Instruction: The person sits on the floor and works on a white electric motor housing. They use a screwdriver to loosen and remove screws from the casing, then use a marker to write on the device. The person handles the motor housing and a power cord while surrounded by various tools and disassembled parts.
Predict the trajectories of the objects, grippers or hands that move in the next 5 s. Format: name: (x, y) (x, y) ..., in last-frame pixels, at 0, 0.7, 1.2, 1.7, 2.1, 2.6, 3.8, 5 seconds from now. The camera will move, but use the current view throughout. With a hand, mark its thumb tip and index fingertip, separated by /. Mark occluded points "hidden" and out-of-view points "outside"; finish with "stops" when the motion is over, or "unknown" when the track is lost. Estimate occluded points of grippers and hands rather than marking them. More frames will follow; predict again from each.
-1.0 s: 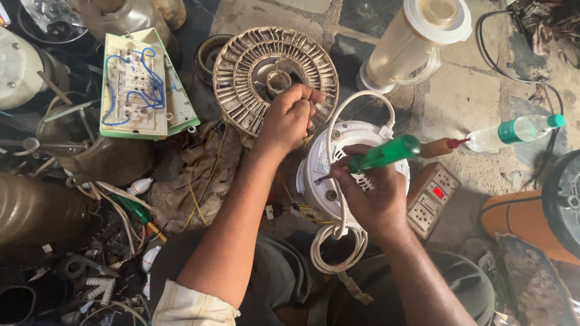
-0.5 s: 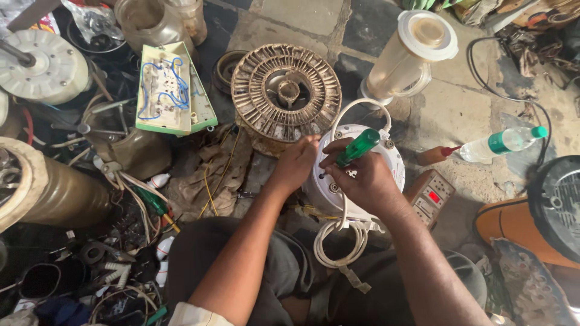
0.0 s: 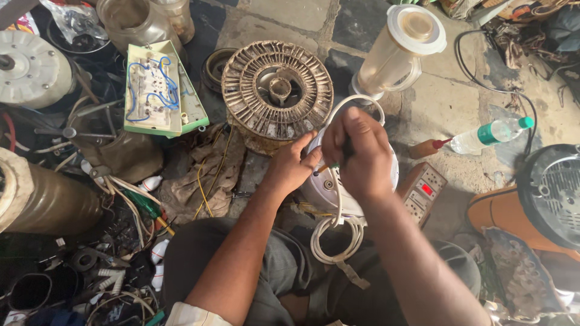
green-handled screwdriver: (330, 163) (341, 167) (342, 169) (344, 166) (342, 163) (351, 146) (358, 153) (405, 164)
white motor housing with cord: (350, 174) (357, 184) (355, 183) (357, 181) (357, 181) (355, 174) (352, 173) (362, 169)
left hand: (322, 149)/(315, 131) (312, 152)/(310, 142) (306, 164)/(309, 145) (306, 164)/(309, 146) (306, 164)/(309, 145) (305, 164)/(309, 145) (305, 161)/(309, 145) (315, 165)/(311, 147)
right hand: (358, 112)/(341, 139) (345, 159)/(347, 141) (344, 175)/(321, 162) (345, 165)/(336, 150) (342, 157)/(337, 144) (324, 171)/(331, 157) (326, 171)/(334, 156) (376, 178)/(401, 165)

